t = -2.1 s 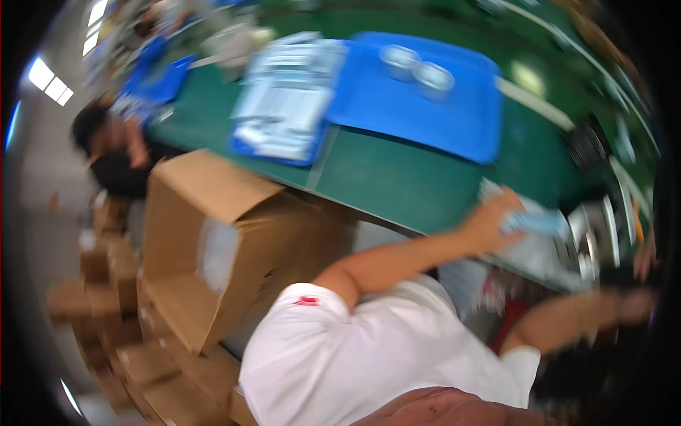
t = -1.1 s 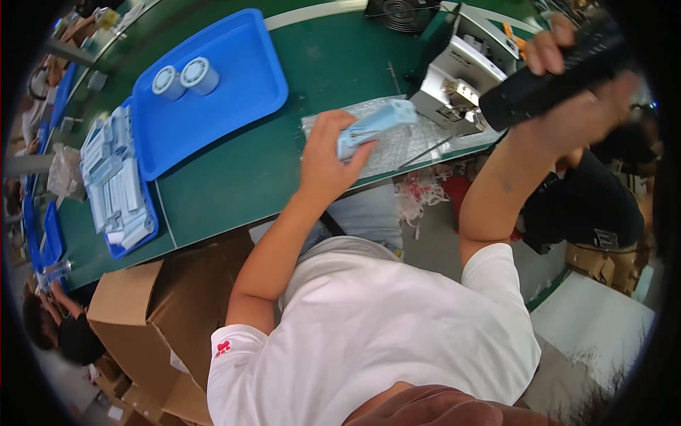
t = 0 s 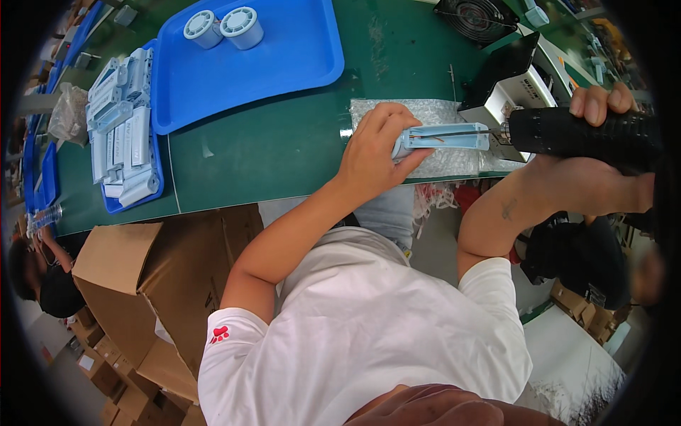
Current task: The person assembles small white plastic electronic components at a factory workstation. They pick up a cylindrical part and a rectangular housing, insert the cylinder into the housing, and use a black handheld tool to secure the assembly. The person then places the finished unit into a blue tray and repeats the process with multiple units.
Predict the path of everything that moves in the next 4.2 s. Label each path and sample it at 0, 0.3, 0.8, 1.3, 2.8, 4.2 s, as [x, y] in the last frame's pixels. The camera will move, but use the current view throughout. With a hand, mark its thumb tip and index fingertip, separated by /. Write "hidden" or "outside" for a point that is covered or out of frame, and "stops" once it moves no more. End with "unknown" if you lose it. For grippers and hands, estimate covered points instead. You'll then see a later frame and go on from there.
light blue assembled handheld fan: [438, 138] [442, 150] [427, 125] [430, 107] outside outside
black electric screwdriver: [580, 134] [570, 147] [637, 167] hidden hidden hidden
left hand: [425, 152]/[416, 125] [425, 156]/[417, 128] [420, 145]/[412, 120] [419, 148]/[406, 106] [424, 146]/[422, 140] [136, 110]/[107, 86]

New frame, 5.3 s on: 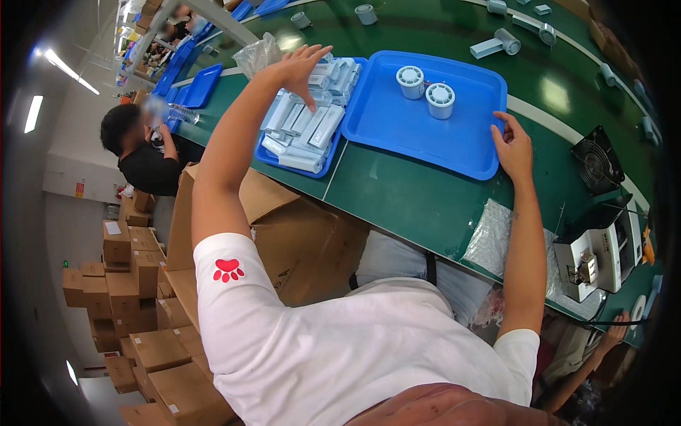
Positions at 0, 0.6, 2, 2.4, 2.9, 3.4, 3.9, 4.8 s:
large blue plastic tray: [425, 114] [467, 124] [476, 124] [484, 131] stops
light blue cylindrical fan head: [439, 100] [439, 100] [439, 100] [489, 116] [479, 44] [404, 14] [470, 19] [487, 77]
light blue rectangular handle housing: hidden hidden [465, 139] [449, 139] [454, 140] [440, 131] [632, 103] [614, 81]
left hand: [308, 107]/[330, 48] [307, 108]/[335, 57] [450, 160]/[470, 127] [451, 145]/[454, 117] [503, 60]/[479, 21] outside [482, 24]/outside [507, 82]/[500, 36]
right hand: [492, 128]/[496, 115] [532, 145]/[533, 128] [542, 140]/[549, 123] [478, 133]/[491, 105] [483, 115]/[512, 77] [449, 143]/[445, 122] [639, 131]/[632, 87] unknown

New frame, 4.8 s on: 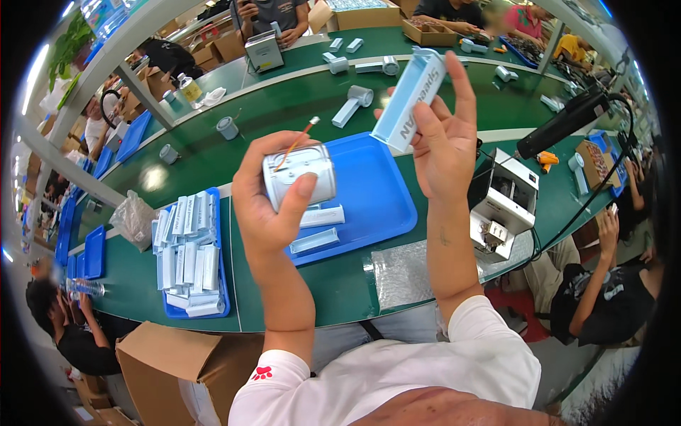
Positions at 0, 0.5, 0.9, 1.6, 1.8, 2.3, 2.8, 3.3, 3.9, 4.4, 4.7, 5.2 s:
light blue cylindrical fan head: [299, 178] [298, 174] [306, 176] [315, 174] [327, 175] [350, 178] [348, 170] [337, 173] [281, 163] [320, 164] [340, 165] [367, 166]
light blue rectangular handle housing: [410, 99] [428, 94] [423, 92] [395, 89] [442, 85] [412, 96] [391, 113] [380, 127] [297, 144] [304, 146] [343, 143] [374, 128]
left hand: [313, 176]/[296, 134] [310, 172]/[293, 134] [317, 173]/[303, 137] [329, 170]/[317, 137] [345, 173]/[333, 141] [370, 179]/[354, 146] [380, 194]/[351, 135] [368, 199]/[344, 135] [307, 145]/[289, 113] [270, 147]/[253, 124] [320, 156]/[294, 123] [316, 158]/[289, 127]
right hand: [420, 105]/[446, 57] [413, 115]/[412, 68] [401, 107]/[398, 100] [396, 115]/[410, 92] [444, 100]/[426, 82] [423, 108]/[394, 89] [375, 157]/[382, 100] [361, 174]/[366, 130] [303, 181]/[307, 140] [308, 178]/[314, 152] [331, 173]/[336, 127] [367, 138]/[364, 112]

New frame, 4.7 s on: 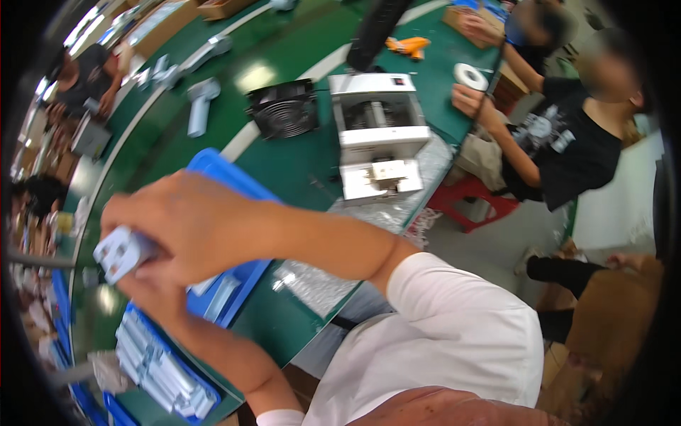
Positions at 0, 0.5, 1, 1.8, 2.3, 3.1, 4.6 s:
light blue cylindrical fan head: [179, 224] [208, 198] [215, 186] stops
light blue cylindrical fan head: hidden [169, 261] [154, 239] [79, 329] [73, 315] [90, 274] [140, 254]
light blue rectangular handle housing: [126, 253] [186, 158] [222, 148] stops
light blue rectangular handle housing: hidden [179, 288] [179, 288] [188, 274] [113, 224] [113, 202] [92, 265]
left hand: [148, 244]/[115, 226] [156, 237]/[121, 224] [164, 238]/[142, 227] [75, 356]/[68, 313] [76, 343]/[57, 297] [143, 256]/[60, 253] [188, 252]/[99, 225]
right hand: [149, 277]/[116, 234] [184, 176]/[165, 152] [176, 236]/[154, 214] [195, 261]/[193, 255] [127, 236]/[117, 204] [163, 183]/[126, 156] [133, 236]/[103, 163]

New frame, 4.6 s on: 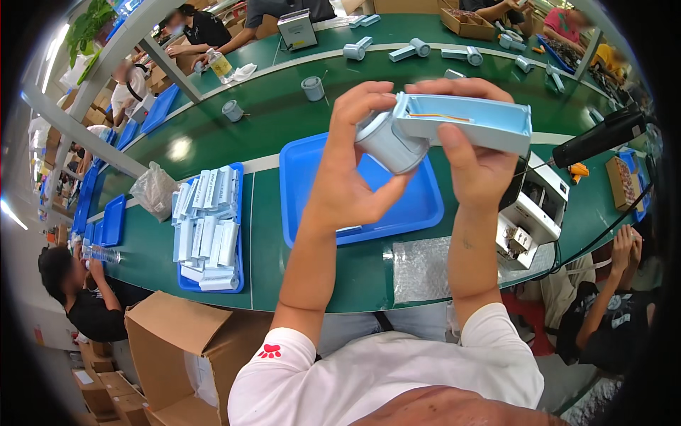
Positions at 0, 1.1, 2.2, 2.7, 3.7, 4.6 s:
light blue cylindrical fan head: [390, 141] [364, 136] [344, 132] [351, 135] [369, 149] [373, 150]
light blue cylindrical fan head: [312, 88] [312, 88] [312, 88] [312, 88] [312, 88] [342, 79]
light blue rectangular handle housing: [464, 121] [431, 126] [418, 154] [363, 73] [392, 127] [395, 123]
light blue rectangular handle housing: [347, 202] [347, 202] [347, 202] [347, 202] [347, 202] [332, 204]
left hand: [406, 173]/[388, 95] [415, 143]/[375, 96] [385, 140]/[353, 87] [393, 136]/[355, 87] [389, 168]/[369, 125] [351, 87]/[331, 68]
right hand: [430, 130]/[456, 81] [390, 146]/[413, 117] [389, 168]/[401, 122] [428, 119]/[447, 62] [378, 114]/[389, 102] [343, 198]/[330, 191]

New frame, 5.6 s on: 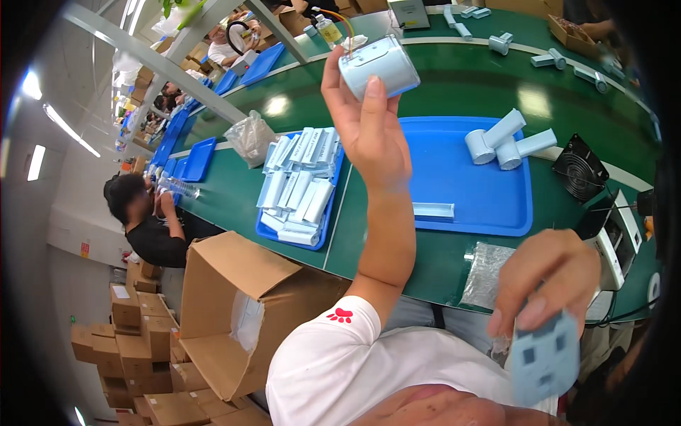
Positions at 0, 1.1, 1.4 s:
light blue cylindrical fan head: [379, 69] [465, 108] [506, 156]
light blue rectangular handle housing: [544, 357] [634, 298] [605, 120]
left hand: [367, 80]/[332, 48] [453, 97]/[452, 61] [516, 164]/[520, 117]
right hand: [530, 361]/[518, 326] [646, 280]/[629, 249] [627, 132]/[598, 90]

